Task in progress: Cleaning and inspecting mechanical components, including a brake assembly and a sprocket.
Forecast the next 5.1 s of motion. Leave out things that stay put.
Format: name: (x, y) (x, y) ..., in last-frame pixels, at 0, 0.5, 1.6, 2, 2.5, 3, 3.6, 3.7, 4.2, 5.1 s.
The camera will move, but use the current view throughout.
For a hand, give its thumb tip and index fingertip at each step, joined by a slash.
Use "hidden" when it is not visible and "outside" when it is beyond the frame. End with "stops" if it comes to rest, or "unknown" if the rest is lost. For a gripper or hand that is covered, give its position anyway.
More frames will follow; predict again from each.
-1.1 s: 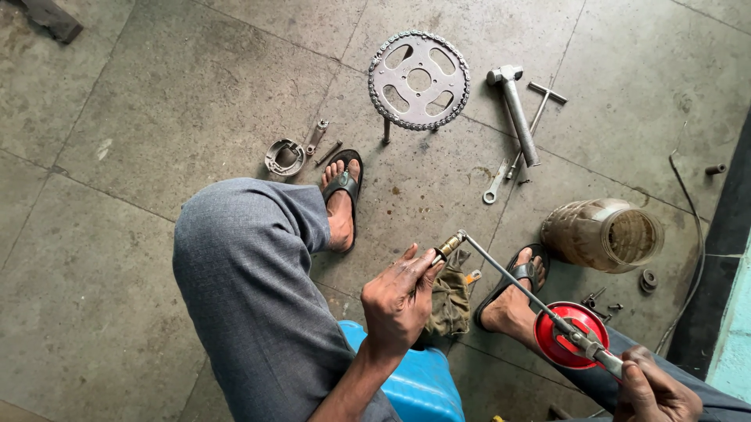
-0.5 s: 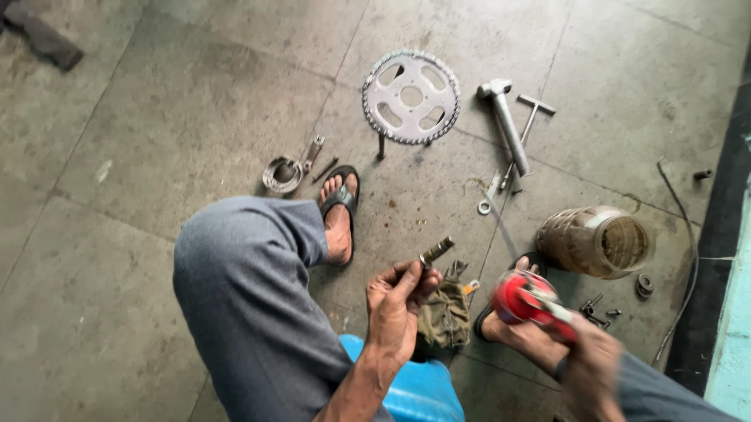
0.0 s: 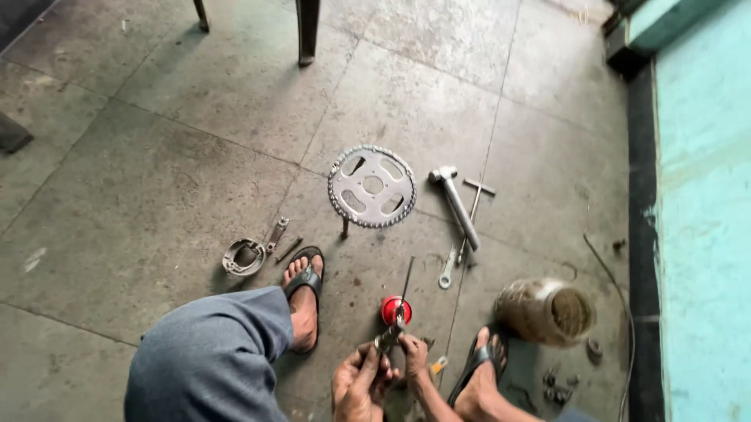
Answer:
red oil can with long spout: (397, 312) (383, 335) (383, 335) (383, 335) (383, 335) (383, 335) hidden hidden hidden hidden
short metal brake cam shaft: (387, 339) (418, 350) (432, 413) (433, 382) (439, 384) (445, 361) (489, 377) (496, 382) (542, 420) outside
left hand: (372, 352)/(379, 349) (401, 362)/(406, 360) outside/(428, 406) (410, 392)/(415, 383) (417, 394)/(425, 389) (420, 374)/(428, 367) (460, 392)/(466, 385) (470, 402)/(476, 394) outside/(507, 419) outside
right hand: (407, 332)/(403, 340) (432, 371)/(428, 347) outside/(438, 387) outside/(425, 389) outside/(463, 378) (431, 376)/(435, 376) (457, 371)/(439, 366) (472, 371)/(449, 364) outside/(520, 413) outside

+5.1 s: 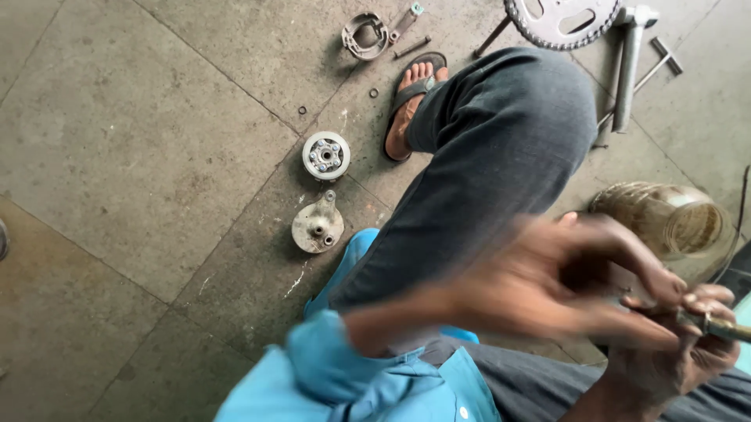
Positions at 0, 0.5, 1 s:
short metal brake cam shaft: (718, 327) (641, 278) (635, 259)
left hand: (611, 312)/(615, 276) (365, 242)/(316, 202) (361, 230)/(318, 197)
right hand: (682, 331)/(684, 310) (613, 276)/(614, 283) (617, 267)/(624, 272)

